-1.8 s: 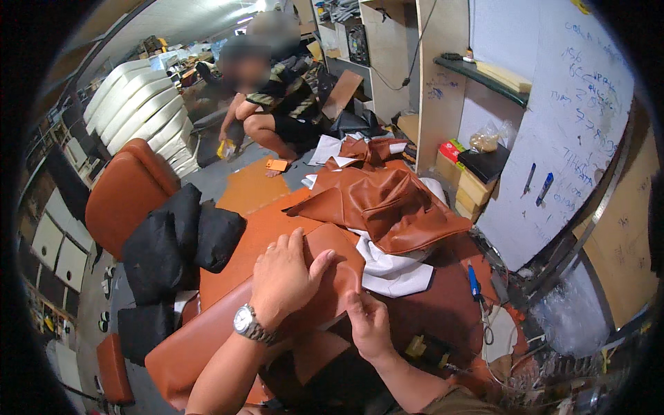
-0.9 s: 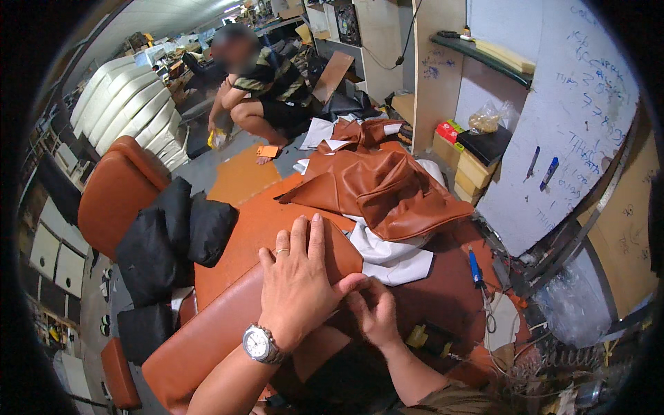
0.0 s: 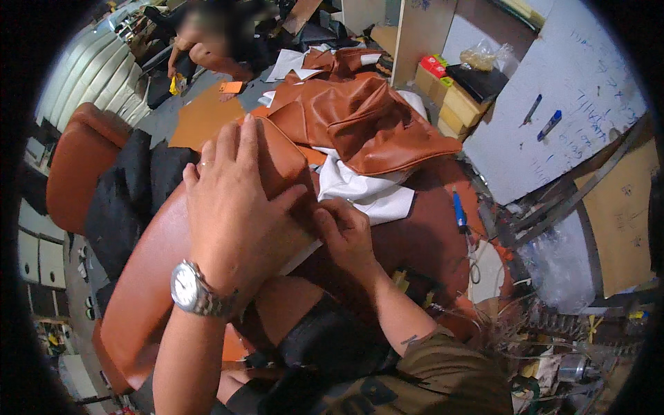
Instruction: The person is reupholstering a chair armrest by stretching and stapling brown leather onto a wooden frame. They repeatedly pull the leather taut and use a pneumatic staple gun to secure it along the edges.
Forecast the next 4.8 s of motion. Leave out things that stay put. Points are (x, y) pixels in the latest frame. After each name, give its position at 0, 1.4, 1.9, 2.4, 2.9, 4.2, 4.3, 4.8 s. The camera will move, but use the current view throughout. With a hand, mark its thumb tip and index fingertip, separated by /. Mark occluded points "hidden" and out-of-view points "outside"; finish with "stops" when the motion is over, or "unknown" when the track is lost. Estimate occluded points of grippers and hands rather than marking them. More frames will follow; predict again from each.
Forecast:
brown leather cushion with wooden back: (213, 265) (193, 242) (196, 245) (220, 263) (219, 271) (206, 220) (203, 216) (199, 233)
yellow pneumatic staple gun: (413, 289) (319, 197) (331, 206) (402, 288) (395, 324) hidden hidden (392, 269)
left hand: (285, 190)/(250, 120) (264, 159)/(228, 109) (259, 170)/(231, 113) (294, 169)/(268, 125) (251, 262)/(178, 202) (239, 169)/(189, 135) (234, 164)/(187, 135) (225, 185)/(176, 151)
right hand: (320, 216)/(319, 213) (299, 215)/(303, 208) (312, 228)/(313, 214) (375, 273)/(385, 255) (268, 256)/(255, 247) (282, 198)/(283, 194) (289, 201)/(289, 197) (374, 279)/(376, 276)

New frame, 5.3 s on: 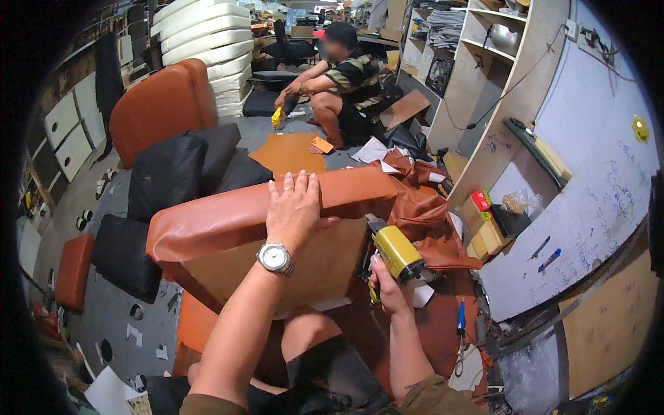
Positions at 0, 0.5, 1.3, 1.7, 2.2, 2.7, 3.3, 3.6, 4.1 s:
brown leather cushion with wooden back: (275, 249) (272, 247) (275, 253) (263, 259) (264, 251) stops
yellow pneumatic staple gun: (391, 254) (357, 257) (350, 273) (366, 146) (327, 147) (332, 144) (338, 148) (335, 144) (332, 148)
left hand: (331, 223)/(311, 175) (316, 206)/(311, 176) (287, 230)/(266, 188) (285, 243)/(252, 195) (263, 215)/(250, 194) (246, 218)/(236, 193) (217, 357)/(210, 352) (248, 336)/(237, 328) (248, 345)/(231, 334)
right hand: (372, 258)/(372, 266) (338, 258)/(342, 259) (336, 282)/(348, 269) (358, 138)/(323, 144) (328, 143)/(299, 155) stops

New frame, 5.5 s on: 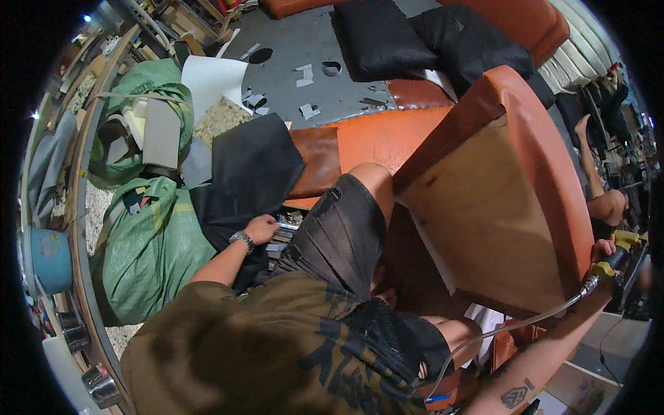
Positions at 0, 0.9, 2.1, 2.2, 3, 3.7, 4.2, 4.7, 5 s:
yellow pneumatic staple gun: (620, 257) (605, 246) (599, 219) (597, 213) (597, 201) (596, 261) (597, 273) (593, 262) (595, 264)
strip of staples: hidden hidden hidden hidden (497, 80) (566, 195) (585, 279) (617, 243) (624, 261)
left hand: (278, 225)/(273, 225) (302, 196)/(301, 194) (333, 140)/(335, 136) (334, 138)/(336, 134) (503, 95)/(513, 99) (611, 255)/(583, 276) (578, 327)/(579, 304) (608, 268)/(596, 270) (620, 286)/(607, 285)
right hand: (628, 269)/(616, 252) (613, 263)/(602, 242) (614, 234)/(602, 205) (612, 229)/(602, 202) (613, 219)/(601, 194) (619, 266)/(595, 233) (615, 265)/(591, 237) (618, 271)/(595, 245) (614, 274)/(596, 245)

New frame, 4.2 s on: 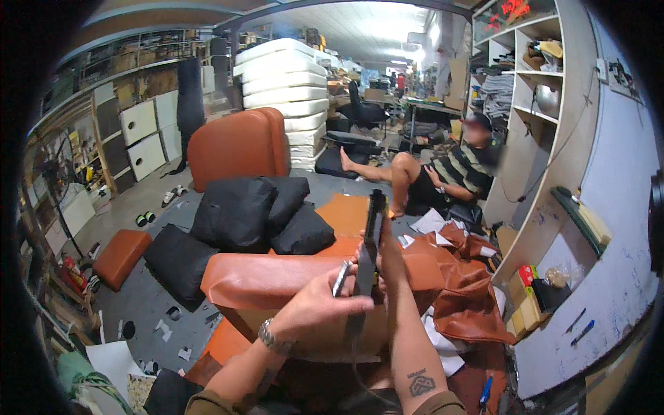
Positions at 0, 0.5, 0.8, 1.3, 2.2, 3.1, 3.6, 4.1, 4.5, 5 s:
brown leather cushion with wooden back: (320, 303) (320, 303) (320, 303) (320, 303) (320, 303) (320, 303) (320, 303) (324, 315) (323, 299) (307, 277)
yellow pneumatic staple gun: (370, 249) (356, 250) (362, 246) (372, 246) (404, 277) (409, 366) (463, 352) (441, 413) (425, 365) (378, 290)
strip of staples: (340, 278) (317, 244) (336, 238) (350, 227) hidden hidden hidden hidden hidden hidden
left hand: (372, 295)/(372, 281) (325, 262)/(334, 267) (348, 248)/(354, 256) (362, 237)/(360, 246) (368, 275)/(351, 245) (350, 276)/(356, 262) (460, 327)/(480, 288) (295, 330)/(295, 295) (356, 252)/(346, 250) (317, 221)/(312, 228)
right hand: (387, 218)/(362, 235) (391, 216)/(369, 233) (397, 218)/(373, 230) (399, 228)/(381, 228) (395, 245)/(365, 260) (370, 338)/(351, 332) (472, 369)/(451, 336) outside/(433, 412) (412, 371)/(418, 370) (367, 301)/(369, 310)

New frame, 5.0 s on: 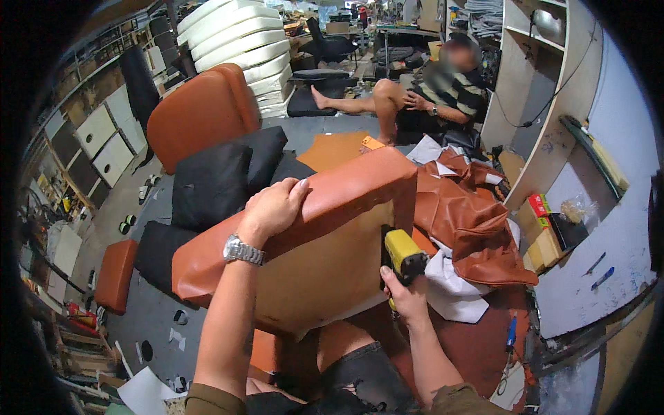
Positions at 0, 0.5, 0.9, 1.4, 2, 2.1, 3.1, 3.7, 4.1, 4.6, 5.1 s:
brown leather cushion with wooden back: (306, 244) (315, 239) (314, 239) (311, 245) (312, 247) (313, 247) (386, 270) (309, 245) (308, 252) (305, 260) (290, 241)
yellow pneumatic staple gun: (402, 259) (400, 249) (401, 249) (397, 251) (375, 250) (370, 253) (441, 355) stops
left hand: (305, 182)/(300, 190) (338, 191)/(345, 179) (344, 210)/(351, 183) (342, 225)/(331, 168) (340, 231)/(338, 169) (338, 231)/(338, 167) (364, 298)/(320, 240) (235, 275)/(211, 256) (272, 345)/(292, 341) (264, 307)/(285, 306) (259, 317)/(274, 320)
right hand: (386, 268)/(389, 275) (383, 258)/(388, 260) (383, 257)/(387, 257) (379, 261)/(382, 258) (359, 260)/(363, 258) (353, 262)/(358, 259) (494, 234)/(483, 225) (320, 256)/(314, 253) (291, 283)/(282, 289) (290, 293)/(279, 298) (268, 281)/(266, 303)

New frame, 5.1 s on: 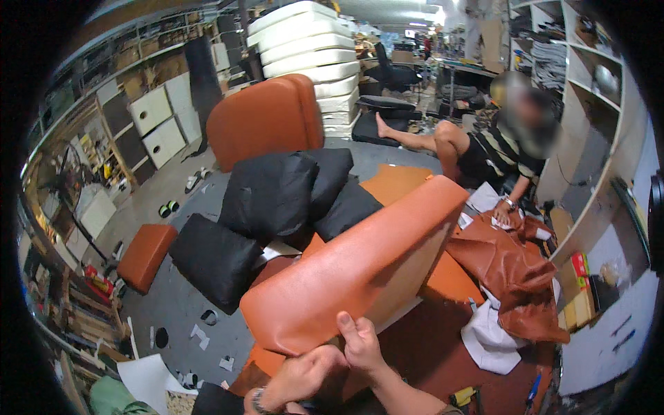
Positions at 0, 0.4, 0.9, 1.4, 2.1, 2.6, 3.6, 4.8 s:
brown leather cushion with wooden back: (358, 272) (370, 274) (365, 263) (352, 266) (348, 276) (348, 280) (356, 294) (328, 286)
yellow pneumatic staple gun: (467, 400) (467, 400) (467, 400) (467, 400) (464, 392) (420, 290) (452, 377) hidden
left hand: (326, 348)/(338, 352) (349, 266)/(352, 240) (341, 268)/(344, 240) (339, 264)/(314, 217) (348, 264)/(316, 218) (350, 268)/(320, 221) (286, 331)/(293, 289) (287, 286)/(269, 266)
right hand: (340, 313)/(331, 333) (330, 298)/(320, 304) (355, 271)/(340, 277) (409, 332)/(411, 330) (455, 391)/(466, 391) (402, 301)/(407, 289) (441, 373)/(451, 366) (287, 298)/(278, 306)

